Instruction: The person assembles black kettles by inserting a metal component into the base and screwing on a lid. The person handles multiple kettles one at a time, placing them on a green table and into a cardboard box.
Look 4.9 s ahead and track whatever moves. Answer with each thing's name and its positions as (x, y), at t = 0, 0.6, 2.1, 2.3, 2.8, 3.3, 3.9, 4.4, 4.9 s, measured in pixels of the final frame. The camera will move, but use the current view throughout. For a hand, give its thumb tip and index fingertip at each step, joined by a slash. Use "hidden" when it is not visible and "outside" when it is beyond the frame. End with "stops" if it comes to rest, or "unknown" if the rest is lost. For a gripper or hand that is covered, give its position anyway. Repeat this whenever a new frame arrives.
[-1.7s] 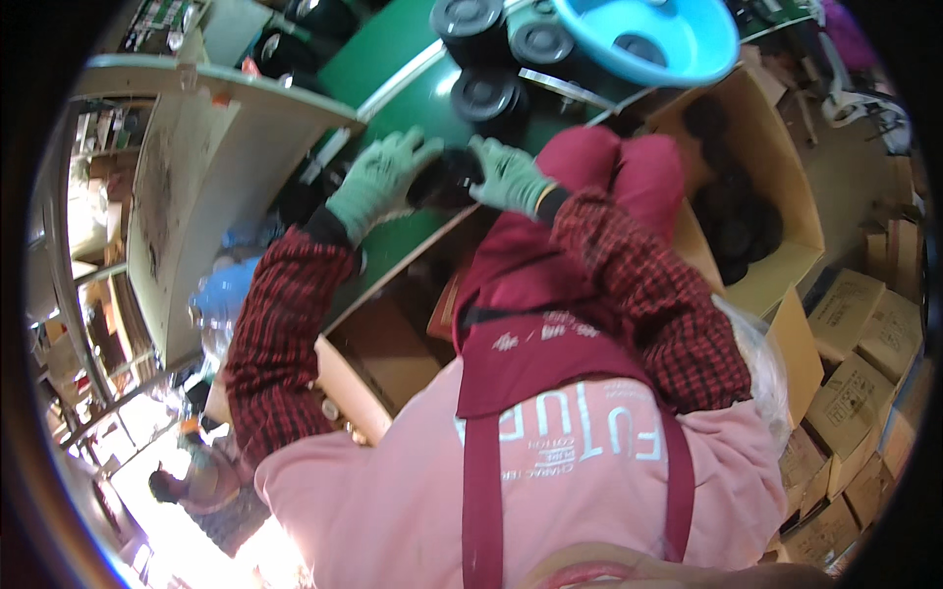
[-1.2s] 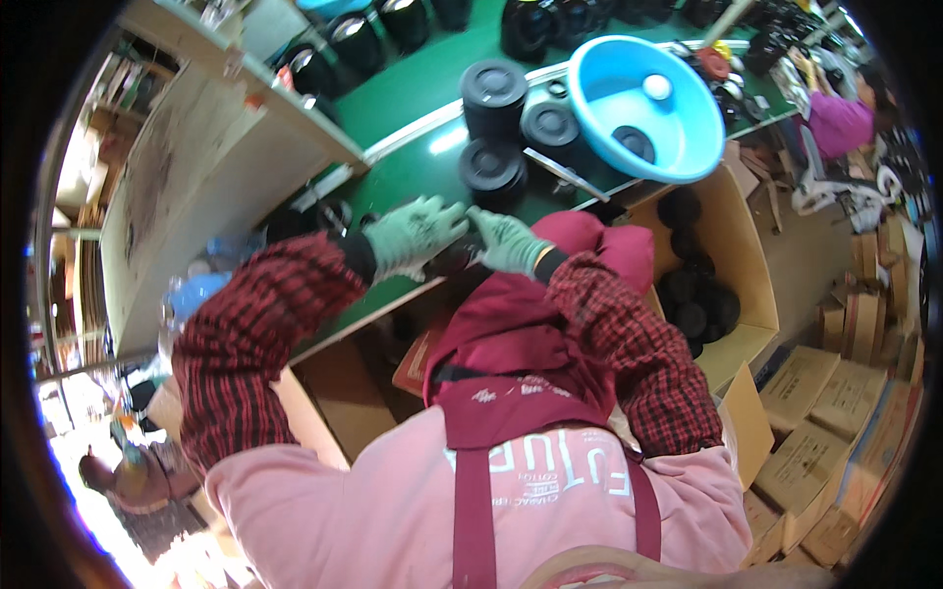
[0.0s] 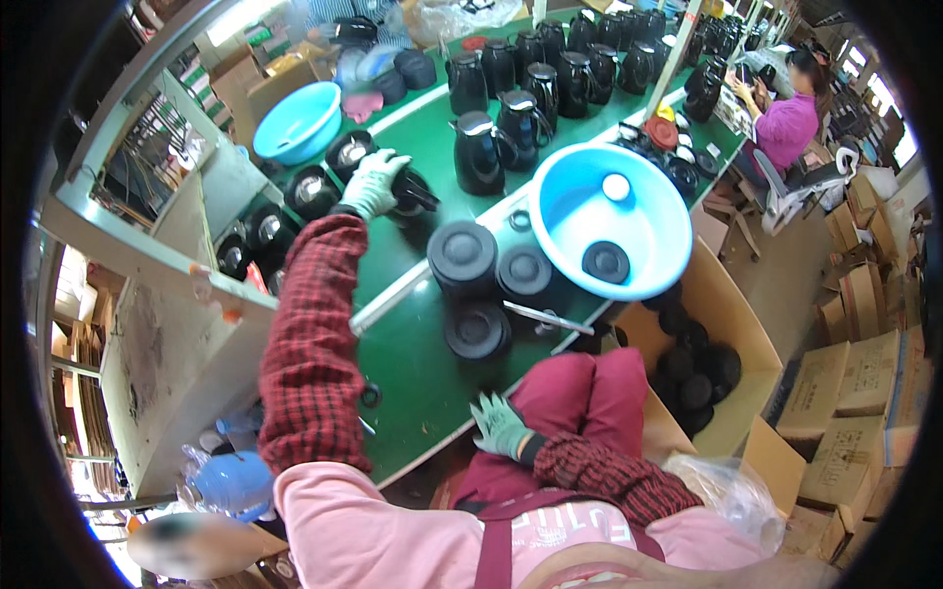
black kettle: (405, 191) (357, 234) (448, 175) stops
stack of black round bases: (660, 291) (660, 291) (664, 289) (663, 286) hidden hidden (681, 312) (712, 370) (497, 382)
left hand: (391, 198)/(406, 162) (394, 230)/(392, 209) (489, 417)/(477, 401) (491, 419)/(478, 403) (511, 430)/(505, 396) (521, 420)/(514, 389) (499, 415)/(491, 393) (572, 392)/(546, 346) (434, 384)/(458, 360)
right hand: (476, 441)/(473, 405) (455, 428)/(454, 408) (657, 316)/(654, 310) (652, 308)/(654, 304) (589, 322)/(589, 317) (609, 293)/(612, 288) (665, 322)/(668, 316) (715, 352)/(709, 341) (539, 335)/(517, 327)

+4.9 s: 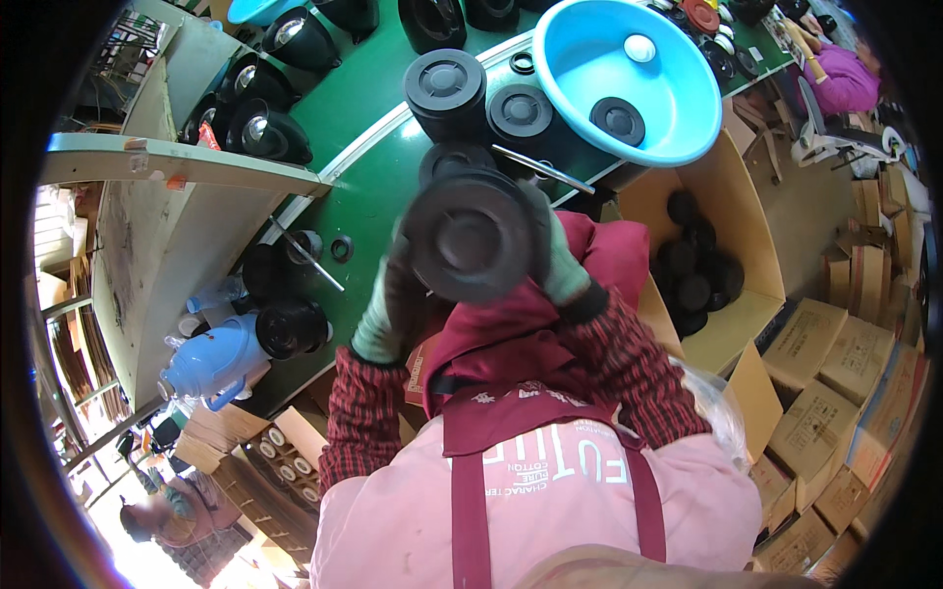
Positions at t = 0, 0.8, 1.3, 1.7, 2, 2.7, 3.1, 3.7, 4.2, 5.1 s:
stack of black round bases: (471, 236) (463, 141) (454, 142) stops
black kettle: (271, 135) (271, 135) (271, 135) (271, 135) (271, 135) (276, 138) (295, 116) (419, 289) (456, 325) (461, 365)
left hand: (398, 235)/(434, 209) (425, 149)/(454, 143) (420, 166)/(411, 142) (401, 176)/(412, 164) (415, 182)/(414, 163) (299, 114)/(282, 107) (298, 127)/(301, 101) (319, 328)/(293, 287) (443, 317)/(450, 284) (380, 356)/(392, 296)
right hand: (532, 189)/(507, 177) (475, 125)/(501, 88) (449, 140)/(481, 93) (445, 146)/(480, 98) (440, 150)/(473, 98) (568, 185)/(593, 153) (579, 231)/(600, 207) (448, 329)/(433, 292) (537, 348)/(531, 302) (521, 374)/(536, 290)

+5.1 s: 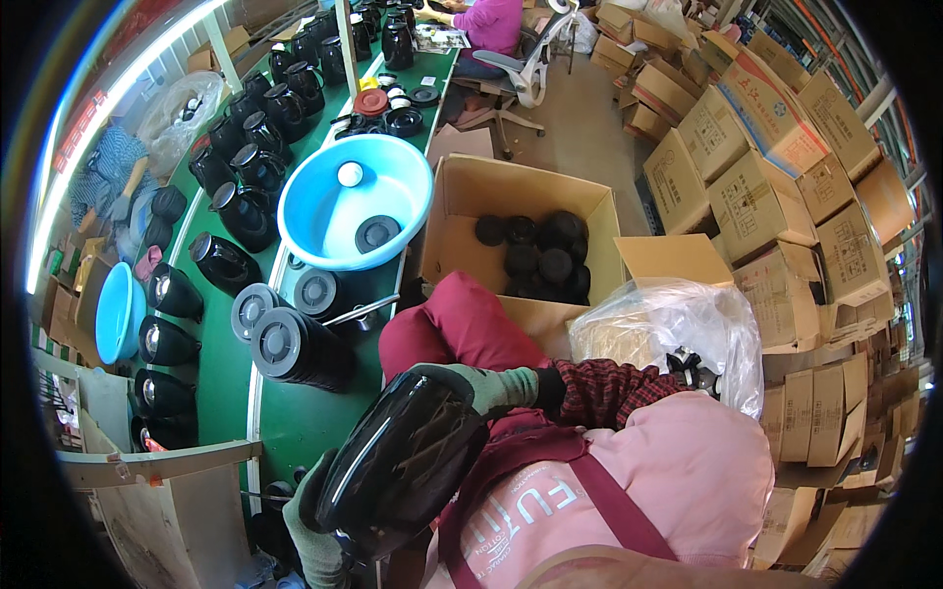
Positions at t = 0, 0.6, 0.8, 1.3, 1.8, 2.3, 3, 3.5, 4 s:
black kettle: (398, 462) (411, 445) (385, 460) (350, 476) (356, 464) (383, 447) (402, 420) (398, 434) (413, 428)
black round base: hidden hidden hidden (276, 342) (359, 401) (417, 377) (441, 348) (434, 358) (449, 357)
left hand: (345, 497)/(321, 456) (360, 472)/(356, 444) (375, 474)/(357, 448) (382, 498)/(363, 476) (355, 478)/(329, 455) (358, 465)/(333, 445) (363, 458)/(334, 431) (367, 465)/(340, 430) (384, 473)/(344, 440)
right hand: (448, 434)/(401, 380) (465, 420)/(418, 383) (408, 406)/(370, 380) (291, 381)/(252, 338) (403, 460)/(326, 392) (386, 380)/(364, 375) (435, 348)/(413, 345) (435, 371)/(400, 341) (431, 362)/(398, 343)

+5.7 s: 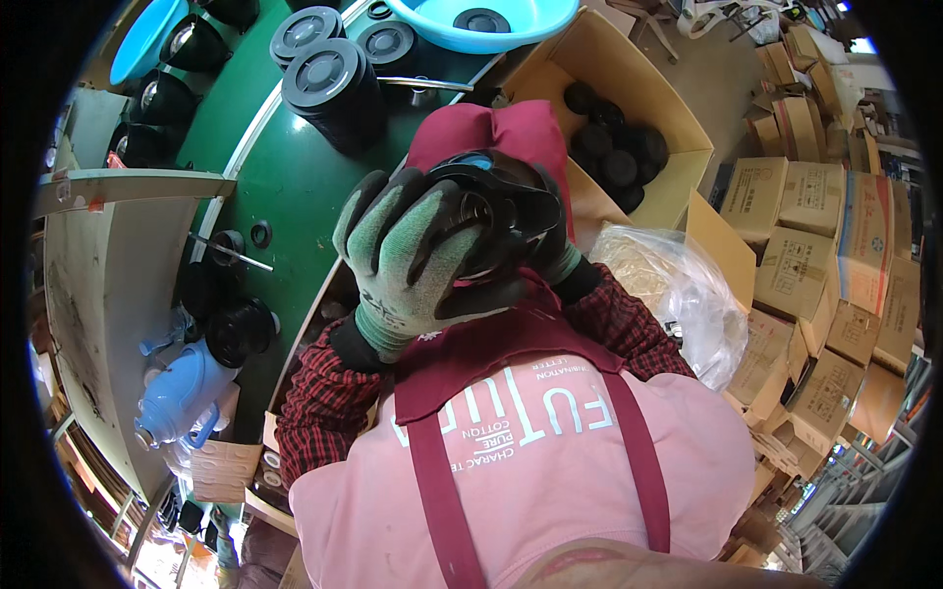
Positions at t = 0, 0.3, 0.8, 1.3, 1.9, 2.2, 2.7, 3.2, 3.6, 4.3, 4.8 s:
black kettle: (489, 218) (495, 228) (528, 200) (486, 200) (497, 215) (497, 215) (497, 215) (497, 215) (497, 215) (497, 215) (480, 224)
black round base: hidden hidden hidden (491, 181) (511, 177) (511, 177) (511, 177) (511, 177) (511, 177) (511, 177) (490, 210)
metal T-handle wrench: (423, 85) (423, 85) (423, 85) (402, 94) (494, 160) (510, 164) (471, 170) (465, 171) (429, 179) (479, 152) (409, 90)
left hand: (507, 284)/(474, 224) (524, 289)/(479, 242) (459, 239)/(437, 172) (484, 239)/(468, 172) (492, 147)/(491, 128) (505, 162)/(490, 147) (473, 115)/(483, 124) (442, 110)/(424, 89) (444, 187)/(427, 179) (442, 155)/(455, 108) (472, 281)/(457, 225)
right hand: (562, 195)/(500, 168) (524, 193)/(481, 181) (508, 188)/(497, 154) (415, 106)/(421, 89) (506, 168)/(493, 148) (518, 163)/(505, 141) (484, 230)/(464, 228) (463, 133)/(458, 111) (398, 148)/(403, 147) (498, 145)/(504, 128) (429, 93)/(434, 82)

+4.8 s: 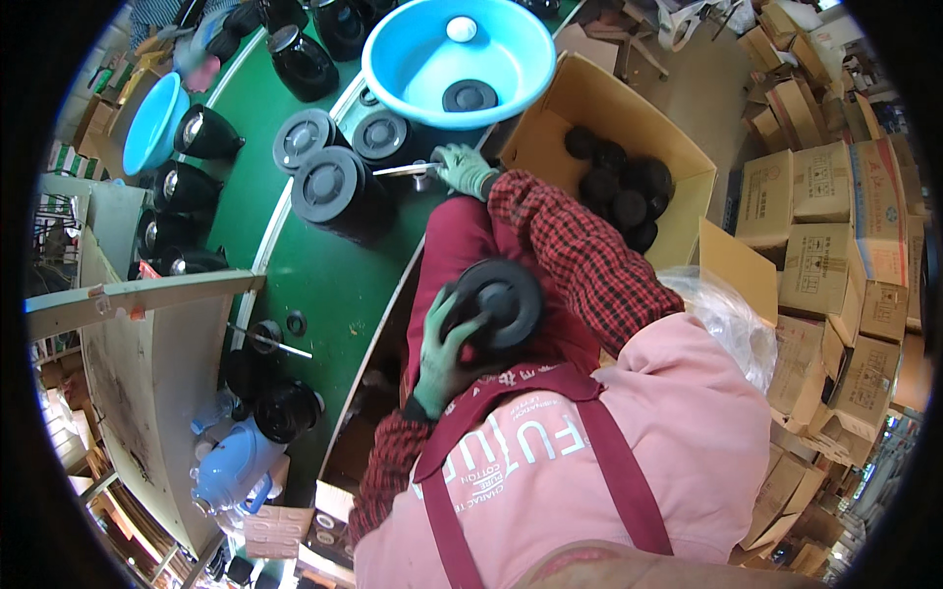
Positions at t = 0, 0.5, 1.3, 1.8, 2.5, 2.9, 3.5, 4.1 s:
black kettle: (491, 315) (353, 297) (329, 282) stops
kettle lid with white stopper: (461, 29) (466, 32) (472, 35) (454, 59) (294, 304) (307, 284) stops
left hand: (495, 357)/(473, 312) (327, 313)/(331, 300) (313, 316)/(289, 306) (309, 301)/(287, 290) (326, 321)/(284, 283) (329, 307)/(294, 261) (330, 301)/(294, 265) (332, 300)/(295, 271)
right hand: (433, 172)/(436, 159) (375, 298)/(367, 251) (465, 48)/(476, 20) (455, 75)/(468, 57) (361, 306)/(348, 264) stops

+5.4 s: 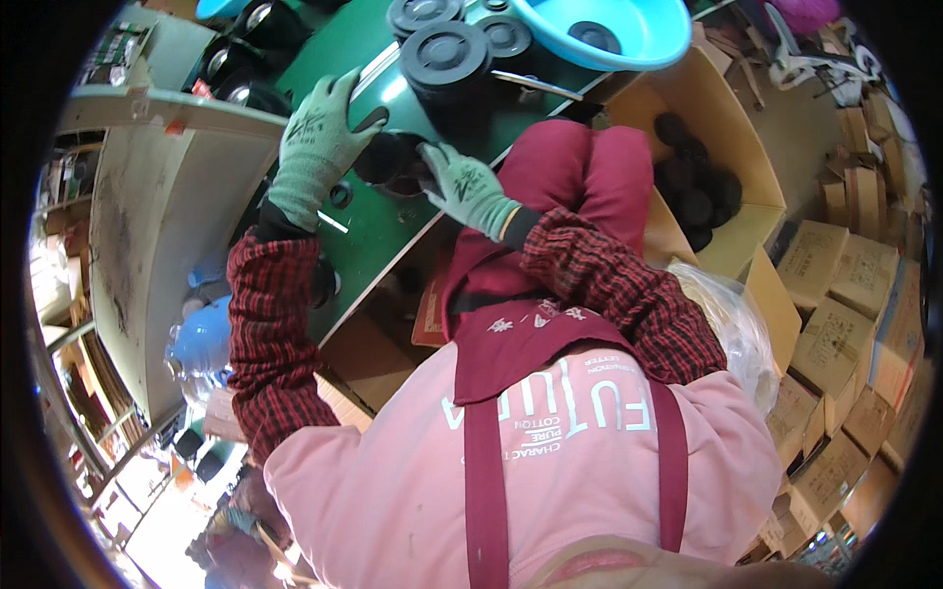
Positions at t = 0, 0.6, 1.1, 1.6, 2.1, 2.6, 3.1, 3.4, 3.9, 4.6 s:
black kettle: (395, 162) (394, 189) (380, 171) (360, 9) (363, 1) hidden hidden hidden hidden hidden
kettle lid with white stopper: (382, 158) (379, 183) (360, 164) outside outside hidden hidden hidden hidden hidden
black round base: (592, 38) (592, 38) (592, 38) (594, 55) (591, 9) (517, 90) (481, 196) (478, 208) (480, 237) (265, 254)
left hand: (384, 131)/(369, 81) (373, 220)/(377, 153) (344, 190)/(367, 124) (328, 20)/outside (359, 8)/outside (417, 109)/(403, 84) (414, 199)/(426, 188) (413, 215)/(427, 203) (453, 254)/(439, 215) (256, 278)/(235, 280)
right hand: (422, 192)/(425, 149) (417, 197)/(404, 161) (440, 183)/(423, 154) (589, 46)/(621, 29) (612, 15)/(610, 31) (559, 63)/(544, 81) (526, 168)/(486, 132) (527, 181)/(485, 147) (511, 180)/(492, 209) (506, 221)/(495, 226)

